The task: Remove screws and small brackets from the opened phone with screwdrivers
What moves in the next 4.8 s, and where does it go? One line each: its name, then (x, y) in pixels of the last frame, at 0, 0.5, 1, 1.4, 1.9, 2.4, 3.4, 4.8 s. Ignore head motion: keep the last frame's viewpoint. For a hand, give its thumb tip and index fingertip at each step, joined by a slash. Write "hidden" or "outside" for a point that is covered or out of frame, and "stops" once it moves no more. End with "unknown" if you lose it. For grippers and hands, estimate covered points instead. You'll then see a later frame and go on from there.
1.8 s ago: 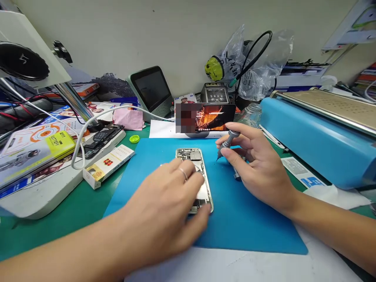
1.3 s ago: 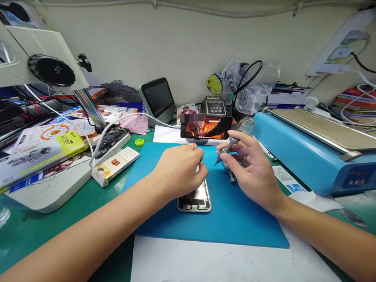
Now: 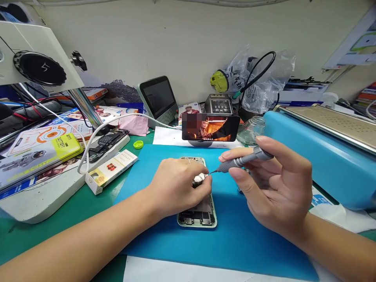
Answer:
gray precision screwdriver: (242, 161) (241, 162) (241, 163) (240, 163) (240, 161) (240, 160) (237, 161) (234, 154)
right hand: (229, 170)/(260, 137) (229, 171)/(258, 142) (229, 172)/(257, 141) (228, 172)/(255, 140) (229, 169)/(258, 135) (228, 168)/(254, 134) (227, 168)/(251, 135) (228, 160)/(247, 127)

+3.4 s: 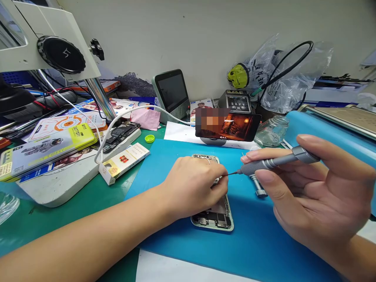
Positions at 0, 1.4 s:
gray precision screwdriver: (271, 163) (265, 155)
right hand: (252, 170)/(301, 133) (255, 161)/(289, 125)

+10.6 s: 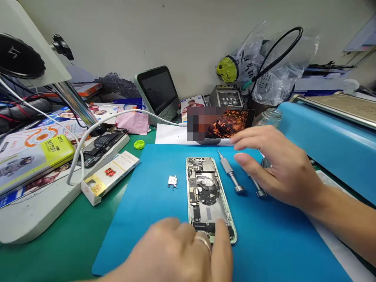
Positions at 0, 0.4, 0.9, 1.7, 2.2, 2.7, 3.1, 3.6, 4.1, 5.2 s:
small silver metal bracket: (172, 181) (172, 181) (174, 178) (174, 181) (175, 181) (174, 179) (174, 179) (174, 180) (194, 194) (205, 193)
left hand: (228, 250)/(220, 220) (165, 176)/(171, 168) (168, 180)/(173, 177) (172, 181)/(172, 178) (172, 180)/(172, 179) (174, 180)/(171, 178) (172, 180)/(169, 177) (172, 180)/(170, 176) (199, 196)/(200, 179) (207, 196)/(205, 194)
right hand: (234, 154)/(232, 153) (234, 176)/(238, 185) (230, 183)/(233, 191) (227, 186)/(227, 191) (224, 189)/(223, 194) (223, 188)/(221, 193) (223, 190)/(221, 194) (223, 190)/(221, 194) (211, 195)/(197, 188) (212, 191)/(205, 194)

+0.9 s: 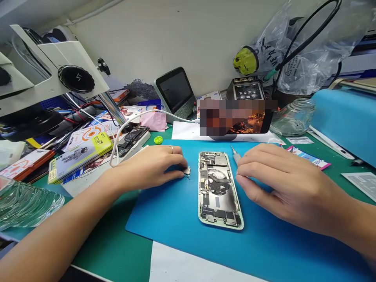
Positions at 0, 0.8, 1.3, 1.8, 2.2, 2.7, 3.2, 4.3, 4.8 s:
small silver metal bracket: (187, 170) (187, 172) (188, 172) (187, 171) (187, 171) (186, 171) (202, 182) (212, 182) (214, 188)
left hand: (182, 172)/(186, 170) (186, 172)/(186, 170) (186, 171)/(186, 171) (188, 172)/(185, 170) (185, 172)/(184, 170) (185, 171)/(184, 168) (208, 185)/(210, 171) (215, 185)/(214, 184) (215, 186)/(223, 186)
right hand: (238, 175)/(241, 183) (235, 178)/(235, 183) (232, 181)/(233, 186) (232, 180)/(231, 185) (231, 182)/(230, 186) (231, 182)/(230, 186) (219, 185)/(205, 178) (220, 181)/(213, 183) (228, 184)/(214, 183)

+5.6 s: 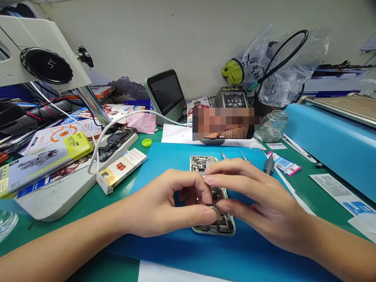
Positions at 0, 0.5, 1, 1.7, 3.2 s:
small silver metal bracket: (213, 204) (208, 181) (204, 179) (199, 180) (193, 203)
left hand: (220, 217)/(205, 212) (212, 188)/(204, 197) (207, 187)/(201, 195) (201, 185)/(196, 194) (183, 194)/(165, 200)
right hand: (220, 195)/(205, 184) (214, 185)/(210, 185) (210, 187)/(205, 183) (208, 187)/(198, 181) (196, 204)/(191, 208)

